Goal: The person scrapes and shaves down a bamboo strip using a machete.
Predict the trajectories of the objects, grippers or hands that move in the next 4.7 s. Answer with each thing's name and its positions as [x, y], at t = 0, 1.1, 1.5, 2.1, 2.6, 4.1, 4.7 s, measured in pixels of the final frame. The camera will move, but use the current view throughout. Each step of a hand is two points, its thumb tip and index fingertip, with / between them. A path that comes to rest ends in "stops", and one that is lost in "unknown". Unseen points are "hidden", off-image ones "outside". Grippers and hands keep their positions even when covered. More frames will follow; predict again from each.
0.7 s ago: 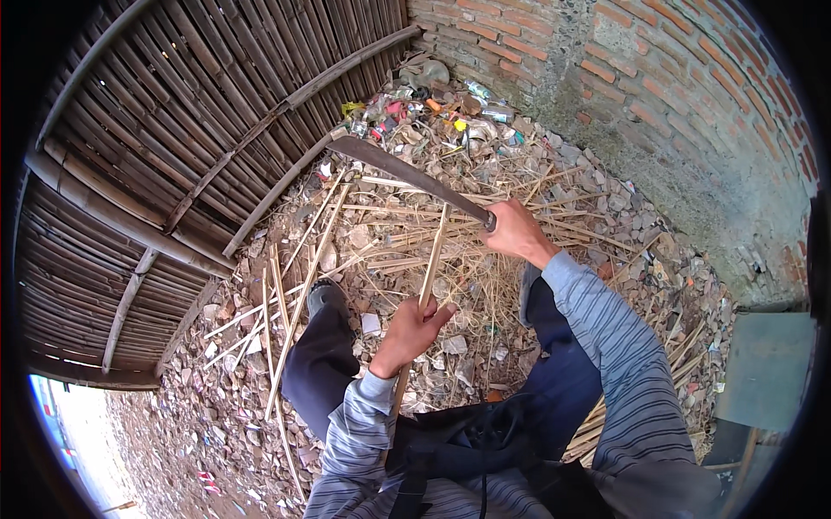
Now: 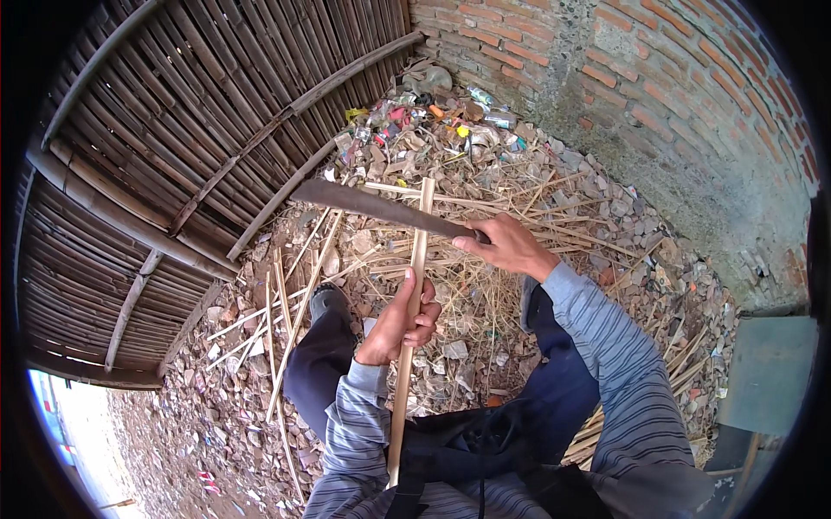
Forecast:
machete: [393, 211] [390, 209] [380, 245] [366, 255] [360, 266] [364, 263] [377, 198]
left hand: [406, 268]/[427, 301] [413, 280]/[421, 300] [411, 277]/[422, 300] [438, 291]/[417, 313] [435, 297]/[415, 310] [423, 303]/[411, 313] [417, 308]/[406, 317]
right hand: [455, 245]/[470, 240] [441, 239]/[457, 229] [442, 264]/[455, 246] [429, 278]/[444, 259] [420, 289]/[437, 269] [425, 274]/[442, 253] [430, 237]/[445, 228]

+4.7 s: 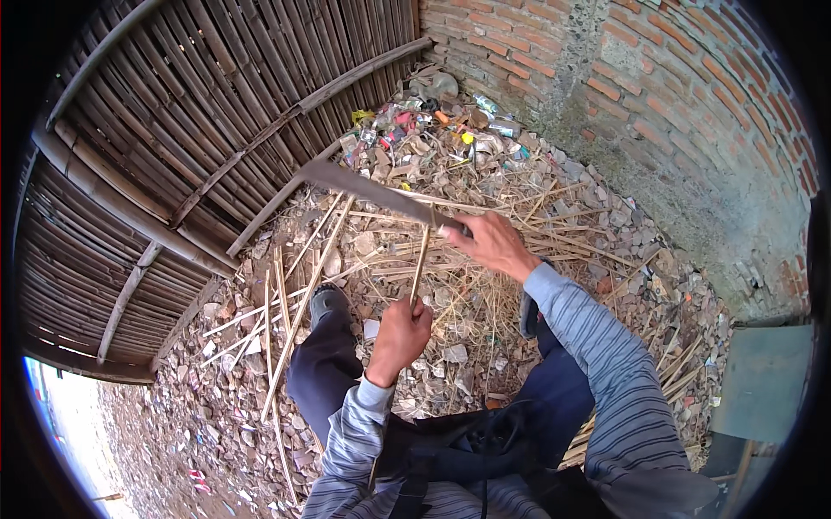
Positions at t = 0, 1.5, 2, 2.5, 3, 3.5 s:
machete: [390, 199] [519, 158] [611, 156] [593, 176] [648, 210] [678, 228]
flat bamboo strip: [406, 327] [411, 359] [398, 338] [408, 316] [406, 289] [389, 299]
left hand: [426, 309]/[415, 317] [427, 293]/[422, 343] [434, 295]/[405, 340] [459, 277]/[433, 320] [477, 268]/[445, 281] [448, 279]/[436, 292]
right hand: [441, 239]/[454, 230] [507, 203]/[481, 208] [561, 209]/[555, 211] [561, 244]/[553, 244] [588, 257]/[580, 263] [628, 250]/[612, 238]

